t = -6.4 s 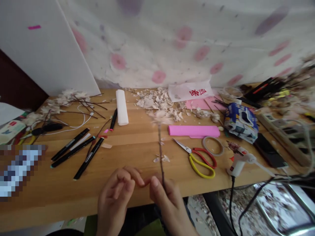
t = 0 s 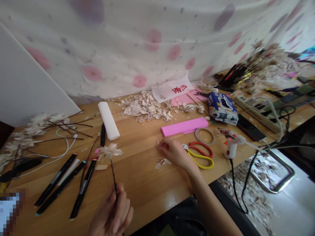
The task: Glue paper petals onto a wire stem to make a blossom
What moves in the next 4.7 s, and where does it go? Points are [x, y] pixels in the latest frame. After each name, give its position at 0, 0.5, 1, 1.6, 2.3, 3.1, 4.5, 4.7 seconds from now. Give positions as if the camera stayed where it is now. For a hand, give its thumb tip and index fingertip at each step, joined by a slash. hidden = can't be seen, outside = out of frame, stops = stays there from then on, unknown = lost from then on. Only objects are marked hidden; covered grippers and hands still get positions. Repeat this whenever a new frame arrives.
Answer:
paper blossom on brown wire stem: [113, 170] [135, 168] [150, 176] [156, 180] [157, 176] [154, 175] hidden hidden
small pale paper petal: [158, 147] [156, 166] [166, 177] [172, 177] [174, 167] hidden hidden hidden
left hand: [118, 194]/[124, 190] [138, 196]/[148, 201] [150, 217]/[160, 224] [157, 226]/outside [156, 218]/[167, 227] [153, 218]/[163, 227] unknown
right hand: [159, 147]/[159, 148] [157, 157]/[159, 158] [166, 160]/[160, 166] [164, 159]/[168, 166] [165, 156]/[173, 157] [173, 163]/[171, 159] [198, 207]/[162, 164] [193, 201]/[163, 161]

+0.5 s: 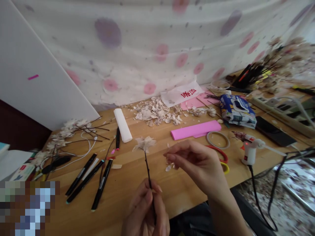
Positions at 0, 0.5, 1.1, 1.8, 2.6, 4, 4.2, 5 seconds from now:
paper blossom on brown wire stem: [147, 165] [161, 173] [166, 176] [167, 174] [164, 173] hidden hidden [166, 179]
small pale paper petal: [165, 155] [173, 162] [178, 164] [179, 158] hidden hidden hidden hidden
left hand: [150, 191]/[159, 194] [161, 207]/[170, 217] [168, 216]/[179, 227] [167, 212]/[177, 222] [164, 210]/[174, 221] unknown
right hand: [166, 155]/[168, 156] [174, 158]/[169, 162] [173, 157]/[176, 163] [174, 154]/[181, 156] [182, 161]/[179, 157] [202, 195]/[170, 160] [198, 190]/[171, 158] [173, 167]/[171, 186]

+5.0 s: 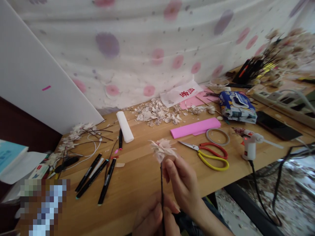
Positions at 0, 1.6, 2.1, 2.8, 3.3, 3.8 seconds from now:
paper blossom on brown wire stem: [161, 172] [135, 162] [137, 160] [153, 164] [160, 165] [161, 164]
left hand: [157, 201]/[173, 212] [140, 170]/[145, 184] [138, 170]/[144, 182] [151, 177]/[161, 190] [159, 177]/[169, 190] [161, 175]/[170, 189]

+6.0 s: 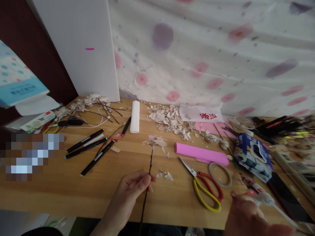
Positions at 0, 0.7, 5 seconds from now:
paper blossom on brown wire stem: [151, 165] [141, 167] hidden
white and red hot glue gun: [257, 195] [257, 195] [190, 203]
left hand: [150, 174]/[154, 181] [162, 177]/[160, 180] unknown
right hand: [292, 227]/[257, 233] [170, 184]/[162, 196] outside/[193, 216]

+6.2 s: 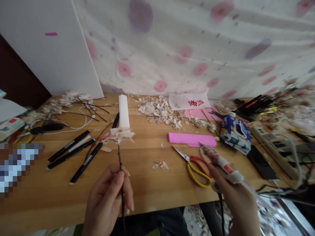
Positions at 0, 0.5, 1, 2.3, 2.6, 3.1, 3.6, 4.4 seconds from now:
paper blossom on brown wire stem: [120, 159] [117, 155] [121, 156] [129, 156] [135, 158] [145, 171] [147, 175] [149, 171]
white and red hot glue gun: [221, 166] [236, 162] stops
left hand: [124, 170]/[128, 176] [120, 163]/[122, 170] [124, 165]/[125, 174] [128, 165]/[132, 174] [137, 170]/[136, 180] [150, 191]/[144, 198] [155, 197]/[147, 202] [156, 189]/[150, 197]
right hand: [210, 164]/[212, 167] [225, 164]/[231, 166] [169, 161]/[167, 159] [158, 157]/[158, 156] [161, 160]/[159, 165] [165, 160]/[161, 167] [162, 162]/[162, 165] [164, 157]/[167, 162]

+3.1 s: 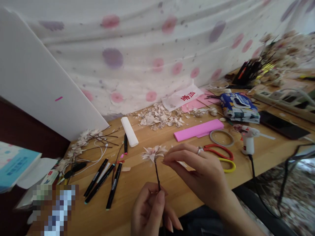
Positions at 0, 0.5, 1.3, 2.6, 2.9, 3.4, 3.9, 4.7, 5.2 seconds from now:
left hand: [164, 187]/[165, 197] [168, 189]/[169, 200] [167, 183]/[170, 195] [162, 180]/[166, 192] [162, 179]/[167, 191] [161, 181]/[165, 193] [160, 181]/[164, 195] [164, 180]/[168, 192] unknown
right hand: [166, 158]/[164, 164] [165, 160]/[165, 162] [166, 155]/[168, 158] [169, 168]/[156, 157] [171, 166]/[158, 155] [169, 172]/[156, 160] [166, 172]/[155, 161] [171, 169]/[158, 158] [175, 169]/[161, 157]

